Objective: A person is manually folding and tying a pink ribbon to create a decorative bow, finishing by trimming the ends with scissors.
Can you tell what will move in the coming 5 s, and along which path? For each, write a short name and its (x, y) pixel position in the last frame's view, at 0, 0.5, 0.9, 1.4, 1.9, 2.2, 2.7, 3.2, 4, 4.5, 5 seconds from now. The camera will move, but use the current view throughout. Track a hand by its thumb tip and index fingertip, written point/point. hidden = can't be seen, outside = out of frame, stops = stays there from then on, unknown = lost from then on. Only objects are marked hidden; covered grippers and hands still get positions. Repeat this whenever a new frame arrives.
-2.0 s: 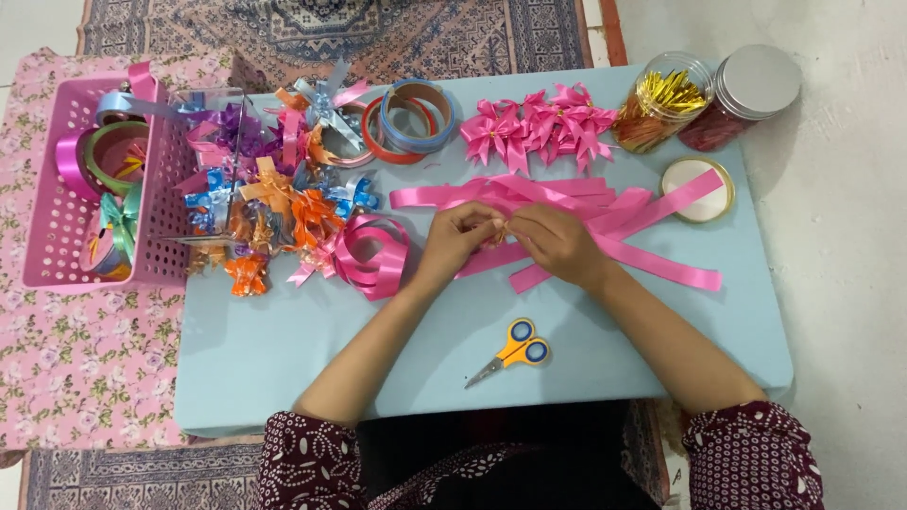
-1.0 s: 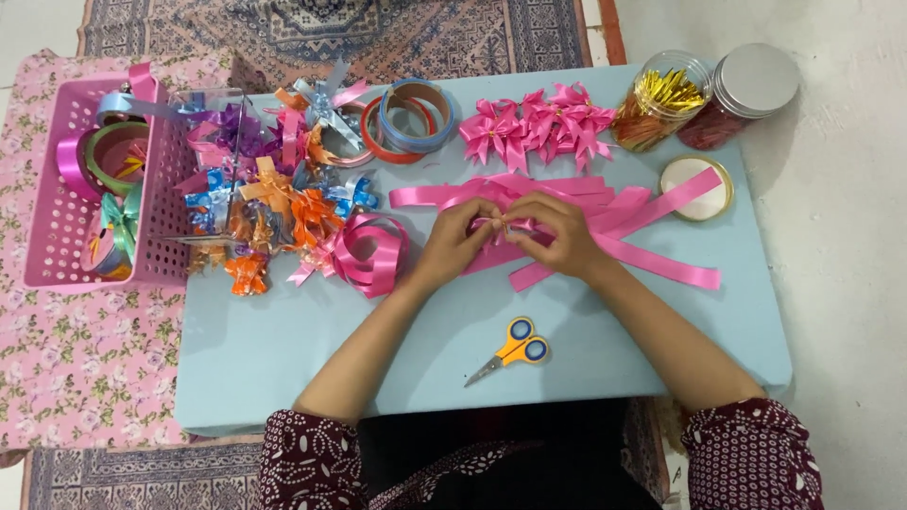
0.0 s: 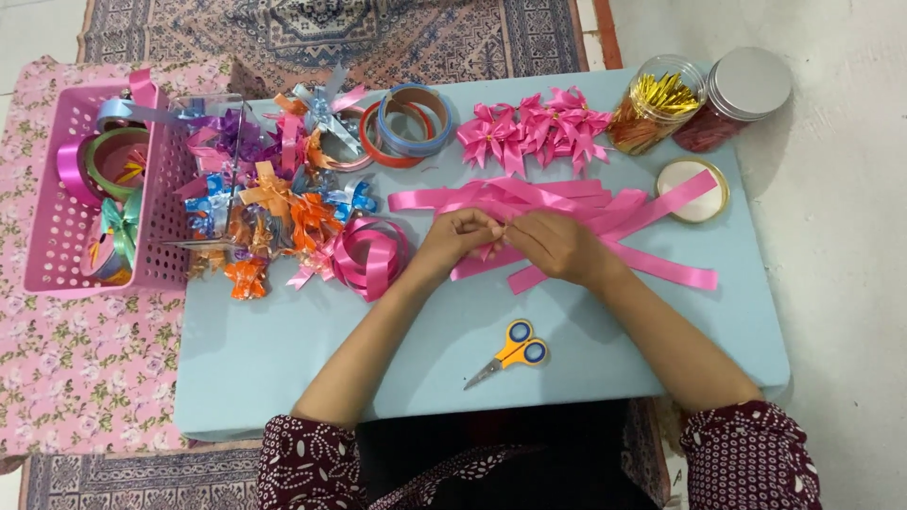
pink ribbon bow with gold twist tie: (497, 238) (505, 224) (496, 235) (503, 231) (497, 236) (496, 238) (508, 225) (499, 236) (496, 240) (505, 221) (503, 218)
right hand: (502, 230)/(505, 228) (508, 228)/(506, 216) (504, 230)/(502, 229) (507, 227)/(507, 222) (506, 238)/(505, 233) (504, 231)/(504, 227) (511, 226)/(509, 221) (514, 228)/(509, 227) (510, 234)/(506, 233) (516, 219)/(511, 194) (512, 220)/(521, 189)

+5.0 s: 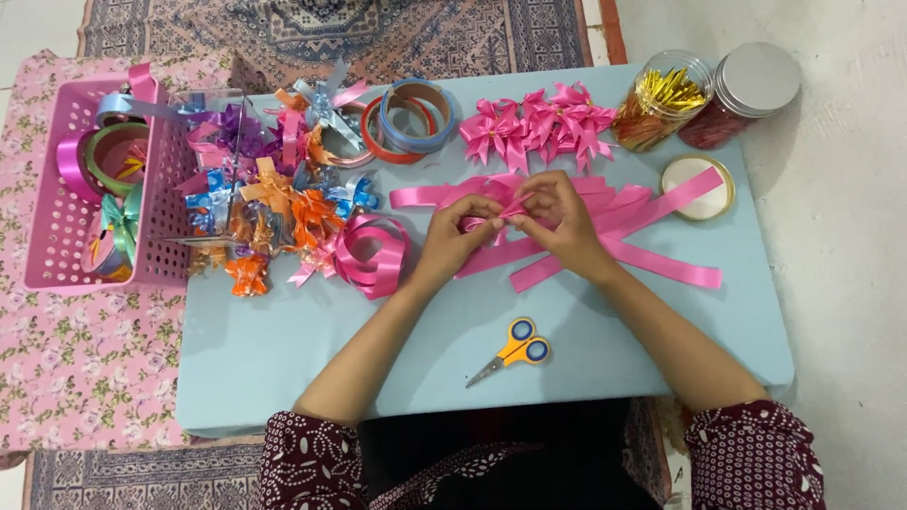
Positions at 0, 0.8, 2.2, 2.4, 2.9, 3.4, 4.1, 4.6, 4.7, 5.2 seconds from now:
left hand: (505, 226)/(503, 210) (497, 218)/(503, 204) (495, 213)/(497, 204) (490, 205)/(498, 201) (498, 223)/(504, 209) (507, 235)/(508, 220) (496, 210)/(499, 204) (506, 233)/(502, 222) (505, 232)/(499, 222) (506, 223)/(505, 217)
right hand: (513, 217)/(523, 186) (533, 209)/(532, 170) (517, 212)/(525, 191) (518, 210)/(523, 193) (507, 228)/(497, 206) (513, 215)/(512, 205) (510, 225)/(513, 213) (507, 219)/(514, 228) stops

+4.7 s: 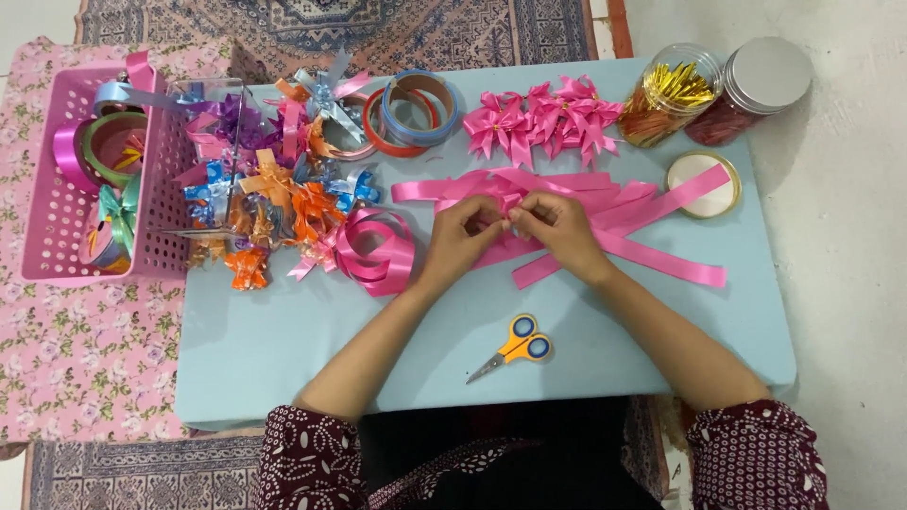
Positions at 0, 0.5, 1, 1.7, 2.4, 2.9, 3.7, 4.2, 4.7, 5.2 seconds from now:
left hand: (509, 228)/(502, 218) (510, 220)/(509, 213) (498, 208)/(493, 206) (503, 221)/(501, 211) (505, 223)/(505, 207) (503, 221)/(506, 210) (505, 220)/(506, 211) (507, 224)/(504, 212) (502, 215)/(501, 209) (481, 195)/(477, 190)
right hand: (510, 213)/(514, 223) (512, 219)/(513, 223) (510, 212)/(510, 219) (509, 219)/(516, 218) (511, 216)/(517, 222) (513, 218)/(516, 220) (511, 218)/(510, 225) (515, 216)/(518, 224) (514, 214)/(514, 226) (524, 206)/(530, 186)

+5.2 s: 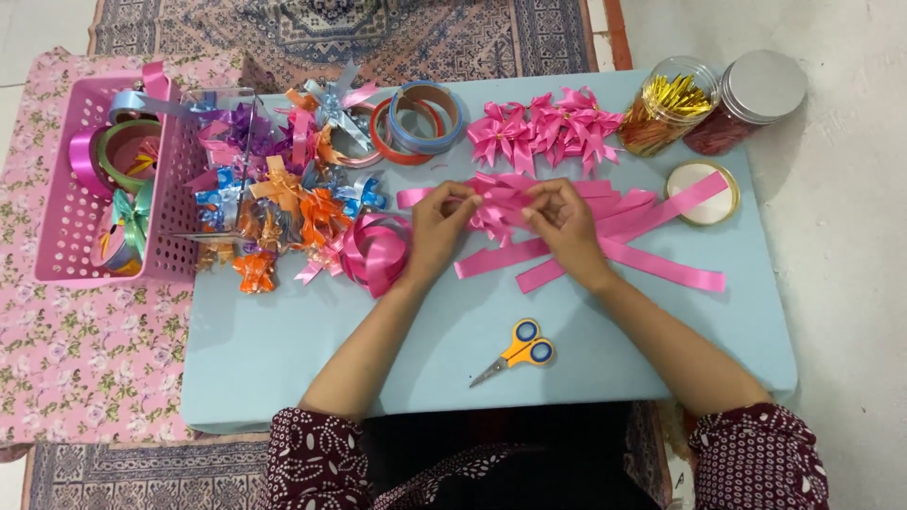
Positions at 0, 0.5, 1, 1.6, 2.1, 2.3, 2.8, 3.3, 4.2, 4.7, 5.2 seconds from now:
left hand: (482, 201)/(478, 196) (498, 215)/(492, 210) (499, 215)/(496, 211) (501, 216)/(496, 209) (503, 218)/(501, 214) (505, 219)/(502, 214) (504, 219)/(502, 204) (503, 217)/(500, 207) (503, 218)/(501, 209) (507, 219)/(504, 211) (511, 221)/(509, 215)
right hand: (524, 212)/(530, 192) (506, 228)/(514, 190) (513, 220)/(517, 193) (520, 217)/(517, 194) (516, 223)/(519, 217) (513, 223)/(517, 221) (517, 219)/(521, 221) (511, 232)/(520, 180) (513, 228)/(517, 213) (511, 220)/(516, 225) (512, 223)/(513, 224)

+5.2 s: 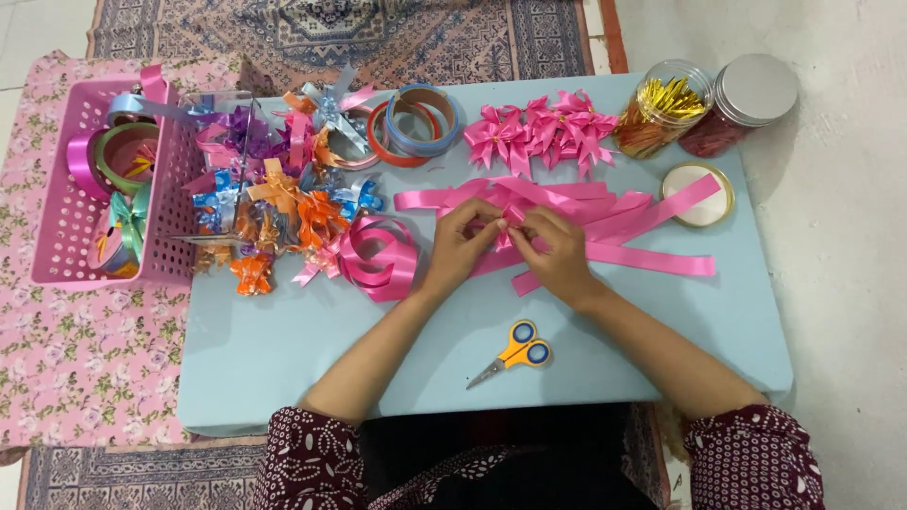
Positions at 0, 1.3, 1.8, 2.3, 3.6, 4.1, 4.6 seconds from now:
pink ribbon bow with gold twist tie: (507, 221) (508, 224) (506, 223) (505, 214) (516, 237) (503, 214) (504, 215)
left hand: (509, 223)/(507, 217) (507, 231)/(505, 220) (505, 226)/(504, 224) (498, 217)/(495, 211) (515, 251)/(510, 246) (497, 213)/(493, 207) (502, 220)/(498, 215)
right hand: (510, 226)/(512, 226) (513, 224)/(516, 226) (513, 225)/(516, 223) (519, 213)/(522, 197) (511, 228)/(513, 224) (507, 227)/(519, 187) (505, 230)/(514, 190)

